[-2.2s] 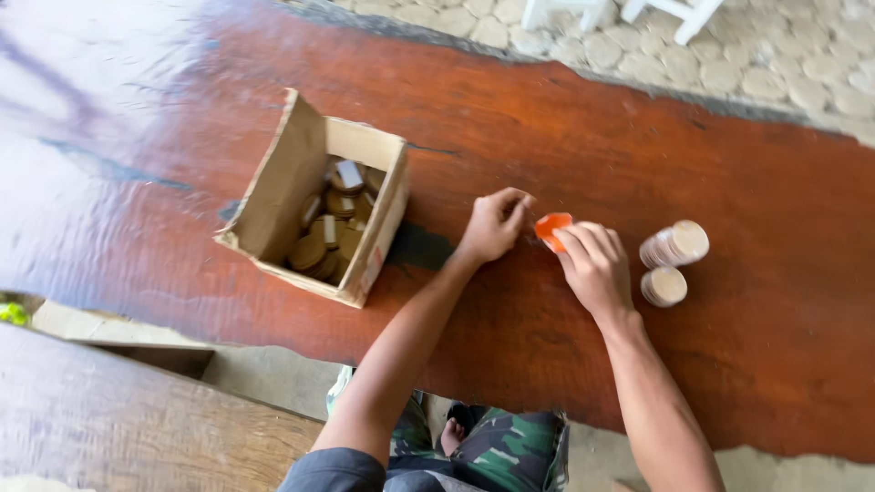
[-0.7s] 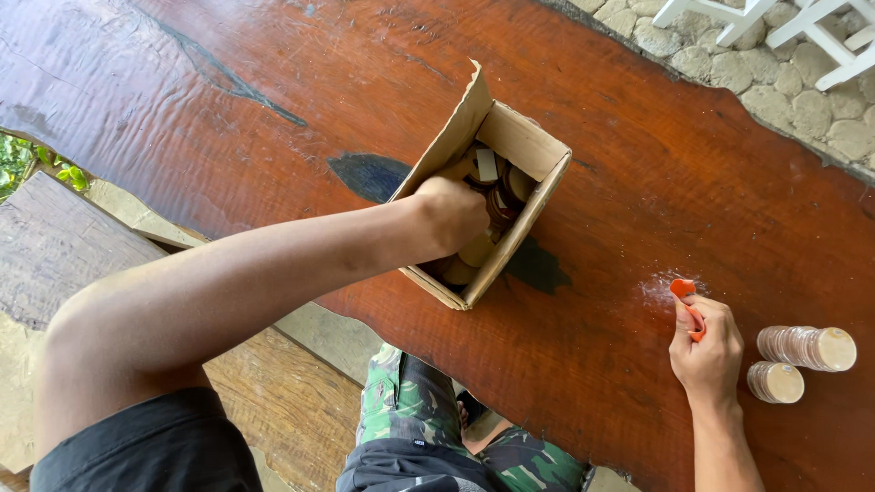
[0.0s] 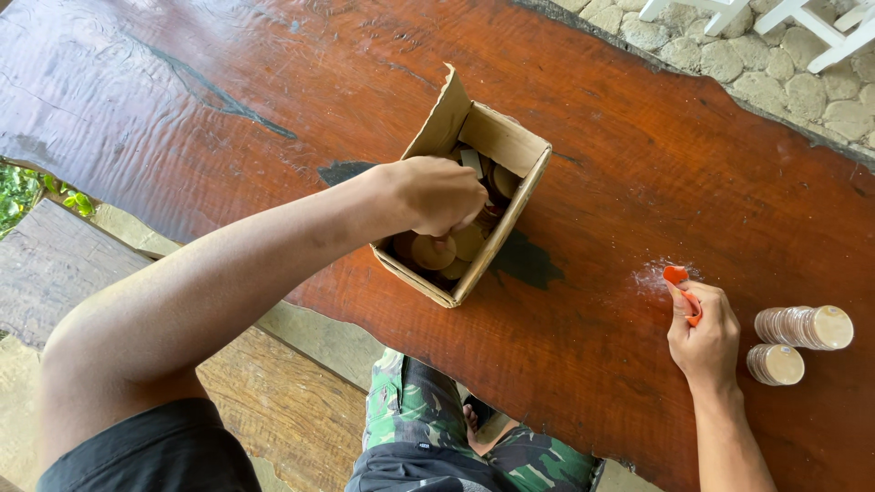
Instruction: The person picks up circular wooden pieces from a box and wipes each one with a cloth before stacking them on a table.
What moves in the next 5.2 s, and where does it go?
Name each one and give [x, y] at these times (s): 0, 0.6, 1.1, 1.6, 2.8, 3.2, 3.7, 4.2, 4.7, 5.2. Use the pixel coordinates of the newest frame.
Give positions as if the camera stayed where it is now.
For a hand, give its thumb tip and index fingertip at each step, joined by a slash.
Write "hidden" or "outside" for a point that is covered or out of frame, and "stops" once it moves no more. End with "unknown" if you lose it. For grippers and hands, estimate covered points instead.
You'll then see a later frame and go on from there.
orange cloth: [681, 288] [682, 287] [688, 284] [714, 287] [744, 274] [729, 270] [697, 273] [701, 272] [676, 276] [693, 271]
round wooden disc: hidden [482, 219] [634, 348] [656, 302] [677, 259] [677, 264] [677, 250] stops
left hand: [424, 219]/[430, 217] [466, 200]/[463, 207] [628, 374]/[672, 274] [660, 294]/[653, 285] [671, 255]/[663, 259] [668, 263]/[668, 264] [670, 251]/[668, 252] stops
right hand: [678, 293]/[686, 298] [679, 291]/[686, 295] [685, 291]/[689, 287] [711, 297]/[714, 292] [734, 295]/[732, 283] [718, 290]/[719, 266] [690, 294]/[685, 268] [697, 300]/[692, 266] [676, 308]/[663, 271] [690, 305]/[684, 267]

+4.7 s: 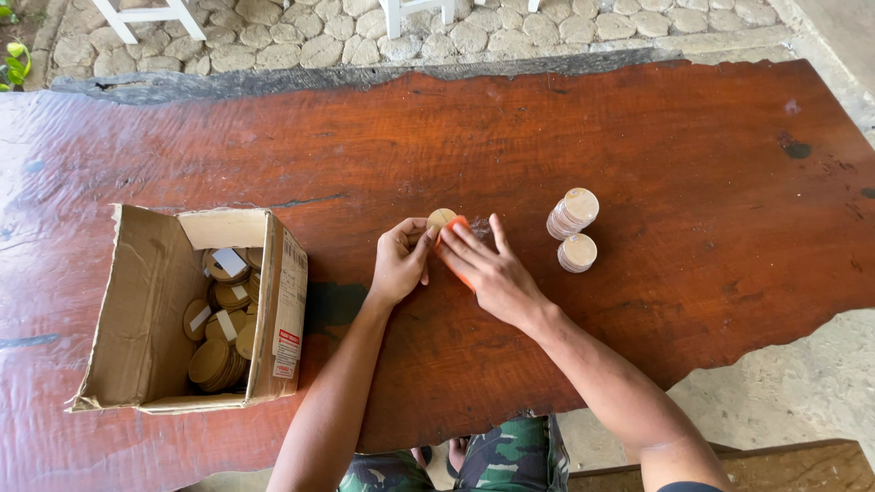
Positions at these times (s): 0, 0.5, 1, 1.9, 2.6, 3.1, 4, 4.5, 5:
orange cloth: [453, 243] [459, 232] [466, 229] [446, 254] [446, 254] [463, 232] [446, 254] [465, 232] [446, 256]
right hand: [472, 266]/[439, 246] [478, 258]/[447, 234] [485, 258]/[453, 227] [467, 276]/[435, 253] [465, 272]/[436, 254] [483, 262]/[454, 232] [467, 274]/[435, 254] [482, 261]/[455, 231] [468, 276]/[436, 259]

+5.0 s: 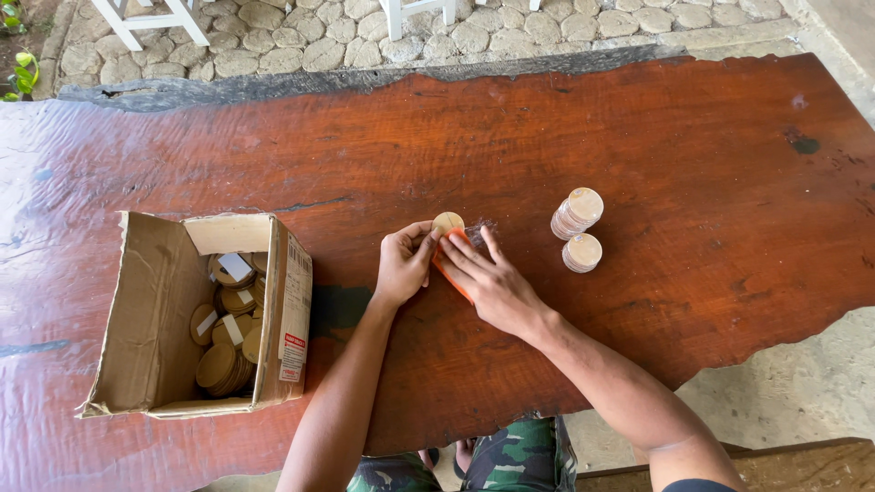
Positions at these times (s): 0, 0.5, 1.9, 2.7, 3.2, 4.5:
orange cloth: [450, 258] [462, 238] [466, 235] [457, 246] [452, 269] [450, 269]
right hand: [472, 278]/[440, 262] [482, 266]/[454, 241] [483, 263]/[458, 237] [480, 267]/[449, 249] [470, 276]/[444, 273] [464, 280]/[439, 275]

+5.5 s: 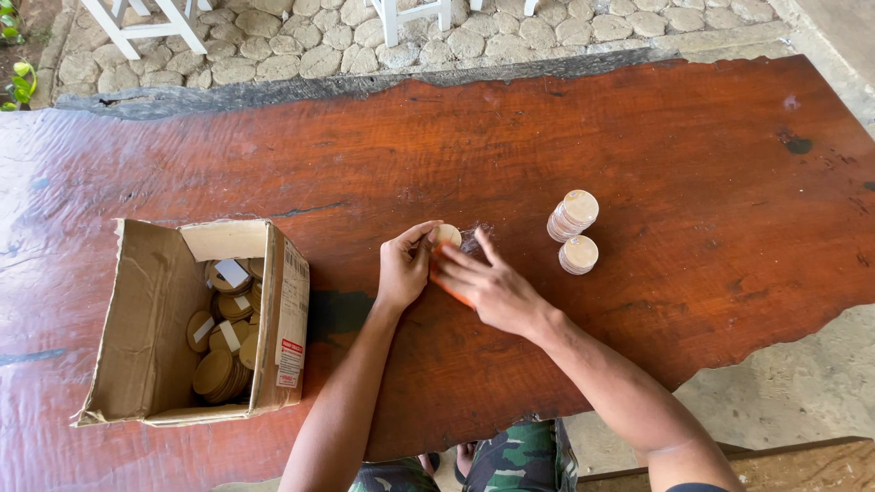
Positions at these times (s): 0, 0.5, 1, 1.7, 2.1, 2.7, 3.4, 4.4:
orange cloth: [447, 272] [451, 259] [453, 259] [452, 258] [450, 274] [452, 268] [452, 264] [459, 253]
right hand: [462, 285]/[438, 280] [476, 270]/[443, 258] [479, 272]/[444, 259] [478, 270]/[442, 257] [471, 280]/[437, 274] [477, 276]/[443, 269] [478, 274]/[445, 264] [481, 263]/[450, 251]

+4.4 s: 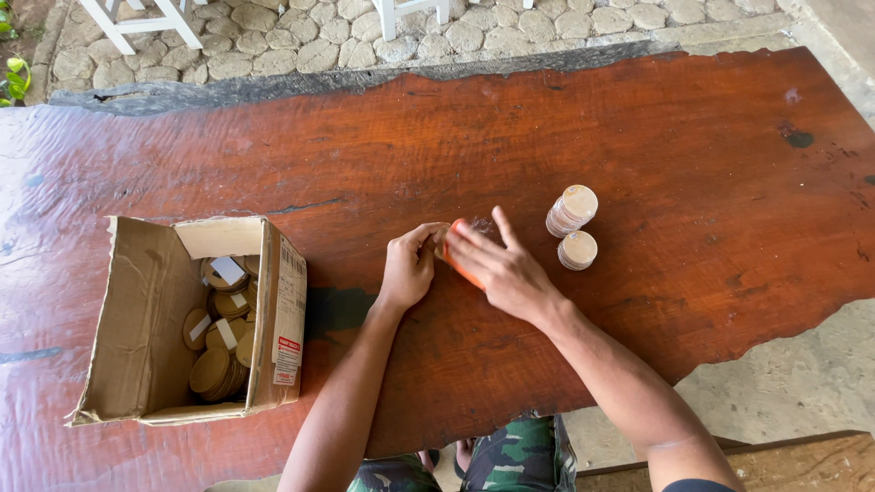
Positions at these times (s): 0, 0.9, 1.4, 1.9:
orange cloth: [458, 251] [454, 258] [452, 273] [455, 257]
right hand: [480, 262]/[449, 249] [468, 266]/[450, 263] [464, 278]/[446, 278] [469, 266]/[448, 261]

